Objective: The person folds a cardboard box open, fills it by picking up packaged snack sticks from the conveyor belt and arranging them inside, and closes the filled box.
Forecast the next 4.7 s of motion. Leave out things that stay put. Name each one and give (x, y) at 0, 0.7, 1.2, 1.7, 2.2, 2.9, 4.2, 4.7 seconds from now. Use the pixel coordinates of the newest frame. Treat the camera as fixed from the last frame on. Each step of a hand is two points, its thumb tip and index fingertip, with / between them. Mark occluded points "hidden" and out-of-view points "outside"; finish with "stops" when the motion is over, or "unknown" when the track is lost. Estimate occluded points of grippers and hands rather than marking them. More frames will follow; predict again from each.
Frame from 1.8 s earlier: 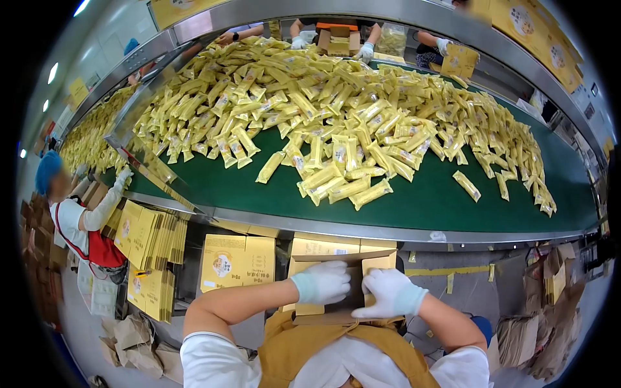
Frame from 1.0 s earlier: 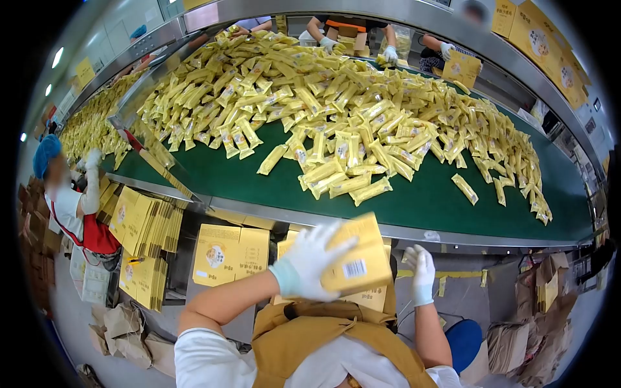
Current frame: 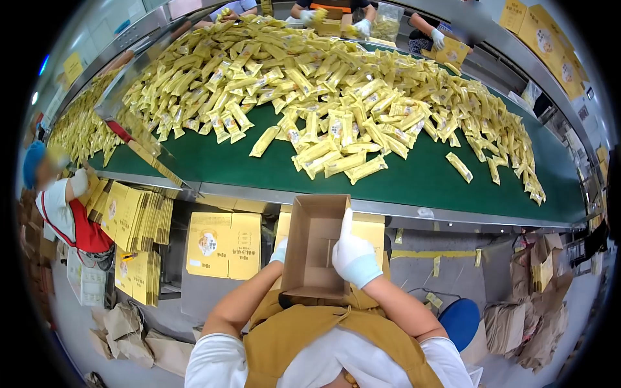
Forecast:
bunch of yellow snack packets: hidden hidden hidden hidden (281, 162) (309, 165) (277, 147) (276, 159)
bunch of yellow snack packets: hidden hidden hidden hidden (365, 182) (371, 187) (376, 167) (373, 180)
left hand: (302, 248)/(301, 239) (298, 250)/(303, 245) (286, 240)/(281, 232) (334, 160)/(324, 133) (285, 171)/(284, 157) (312, 179)/(303, 165) (268, 153)/(273, 142) (283, 179)/(270, 144)
right hand: (339, 246)/(355, 209) (346, 250)/(357, 218) (354, 251)/(360, 239) (350, 146)/(357, 138) (371, 167)/(381, 166) (371, 200)/(372, 184) (384, 177)/(384, 165) (370, 203)/(389, 170)

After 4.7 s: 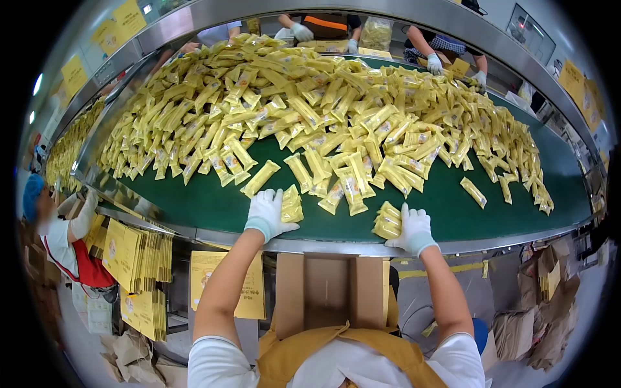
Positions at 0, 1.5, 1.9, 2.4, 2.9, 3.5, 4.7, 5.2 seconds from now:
bunch of yellow snack packets: (286, 206) (276, 198) (254, 211) (340, 285) (330, 275) stops
bunch of yellow snack packets: (390, 221) (376, 215) (347, 282) (317, 315) (315, 318) (317, 314) (327, 310) (327, 310)
bunch of yellow snack packets: hidden hidden hidden hidden hidden hidden (383, 207) (383, 220)
left hand: (295, 227)/(278, 188) (288, 218)/(267, 177) (271, 231)/(238, 188) (338, 290)/(347, 264) (338, 281)/(347, 259) (329, 290)/(344, 264) (312, 200)/(312, 188) (299, 211)/(285, 193)
right hand: (388, 247)/(407, 209) (372, 239)/(390, 196) (359, 305)/(346, 251) (325, 328)/(313, 305) (320, 311)/(321, 301) (329, 322)/(321, 310) (365, 191)/(377, 176) (369, 239)/(374, 222)

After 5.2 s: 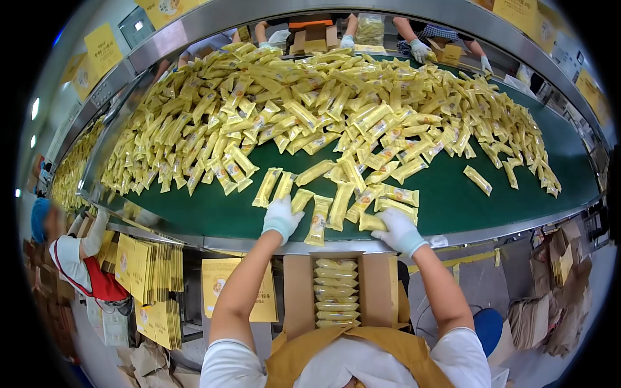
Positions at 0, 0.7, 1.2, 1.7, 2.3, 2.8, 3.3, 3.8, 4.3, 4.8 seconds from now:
bunch of yellow snack packets: (291, 202) (284, 174) (290, 197) (289, 209) (276, 192) (277, 204) (303, 261) (341, 277) stops
bunch of yellow snack packets: (386, 215) (395, 185) (399, 211) (376, 207) (381, 229) (389, 213) (328, 307) (326, 315) (325, 315) (332, 310)
left hand: (303, 213)/(287, 196) (291, 188)/(274, 180) (295, 214)/(286, 186) (298, 229)/(276, 191) (285, 214)/(269, 182) (286, 223)/(261, 183) (305, 309)/(302, 226) (342, 284)/(347, 256) (334, 291)/(351, 256) (334, 294)/(340, 269)
right hand: (373, 235)/(377, 218) (401, 197)/(405, 181) (400, 228)/(409, 195) (383, 228)/(379, 196) (385, 246)/(384, 218) (379, 232)/(396, 185) (345, 322)/(325, 291) (328, 330)/(319, 301) (331, 334)/(330, 307) (346, 330)/(337, 308)

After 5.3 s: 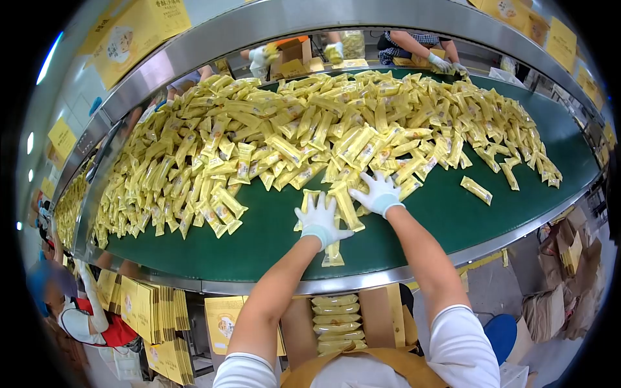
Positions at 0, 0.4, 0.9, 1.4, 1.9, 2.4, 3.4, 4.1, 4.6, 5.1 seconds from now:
yellow cardboard box: (338, 323) (338, 323) (338, 323) (338, 323) (338, 323) (338, 323) (338, 323) (338, 323) (338, 328) (352, 338)
bunch of yellow snack packets: hidden (290, 254) (287, 242) (307, 222) (302, 207) (287, 234) (262, 278) (339, 316) (337, 316) (356, 342)
bunch of yellow snack packets: hidden (380, 223) (412, 239) (386, 224) (399, 197) (397, 229) (346, 327) (336, 359) (349, 353) (349, 370)
left hand: (350, 234)/(329, 199) (311, 251)/(317, 223) (294, 252)/(280, 234) (318, 234)/(304, 221) (301, 223)/(291, 209) (295, 251)/(281, 223) (284, 304)/(258, 256) (349, 340)/(341, 304) (356, 362)/(341, 316) (266, 330)/(267, 317)
right hand: (352, 194)/(363, 173) (371, 237)/(364, 211) (419, 256)/(423, 232) (381, 239)/(396, 228) (407, 208)/(412, 200) (399, 249)/(408, 217) (361, 346)/(347, 310) (353, 366)/(348, 352) (348, 296)/(360, 288) (397, 315)/(392, 307)

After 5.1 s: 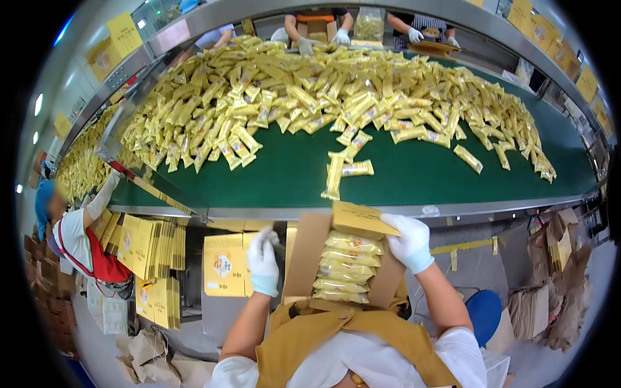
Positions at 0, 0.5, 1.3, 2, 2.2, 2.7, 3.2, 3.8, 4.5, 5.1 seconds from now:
yellow cardboard box: (346, 260) (356, 191) hidden hidden hidden hidden hidden hidden hidden hidden
bunch of yellow snack packets: (351, 252) (374, 178) hidden hidden hidden hidden hidden hidden hidden hidden
bunch of yellow snack packets: (343, 284) (331, 196) hidden hidden hidden hidden hidden hidden hidden hidden
stack of flat yellow cartons: (236, 264) (236, 264) (236, 264) (237, 262) (240, 266) (238, 266) (227, 269) (339, 240) (344, 265) (344, 264)
left hand: (267, 241)/(270, 229) (331, 228)/(306, 197) outside (269, 277)/(265, 295) (249, 286)/(255, 298) (243, 280)/(247, 283) (223, 300)/(227, 288) (273, 252)/(269, 244) (297, 247)/(297, 241) (302, 248)/(293, 240)
right hand: (390, 229)/(385, 218) (414, 185)/(419, 195) outside (387, 248)/(387, 248) (386, 249)/(385, 250) (387, 253)/(389, 253) (353, 265)/(353, 249) (403, 231)/(392, 223) (398, 239)/(394, 242) (392, 240)/(389, 241)

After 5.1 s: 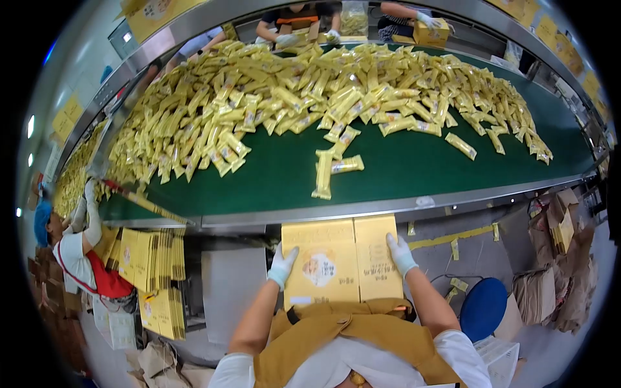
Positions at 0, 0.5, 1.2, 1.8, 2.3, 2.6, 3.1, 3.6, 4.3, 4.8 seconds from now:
single flat yellow carton: hidden hidden (355, 259) (525, 206) (477, 137) (460, 145) (437, 126) (411, 114) (351, 138) (403, 164)
heap of yellow snack packets: hidden hidden hidden (473, 111) (454, 107) (429, 117) (403, 110) (375, 114) (316, 133) (312, 135)
left hand: (297, 249)/(288, 242) (298, 250)/(276, 238) (288, 250)/(273, 240) (370, 224)/(379, 197) (387, 214)/(397, 186) (387, 212)/(396, 187) (394, 211)/(401, 183) (407, 193)/(414, 176) (302, 190)/(302, 174) (315, 223)/(320, 207)
right hand: (388, 235)/(386, 236) (389, 241)/(402, 225) (391, 260)/(389, 251) (522, 228)/(523, 226) (482, 152)/(483, 151) (478, 156)/(476, 152) (441, 131)/(444, 123) (414, 145)/(415, 139) (351, 176)/(357, 162) (460, 227)/(469, 204)

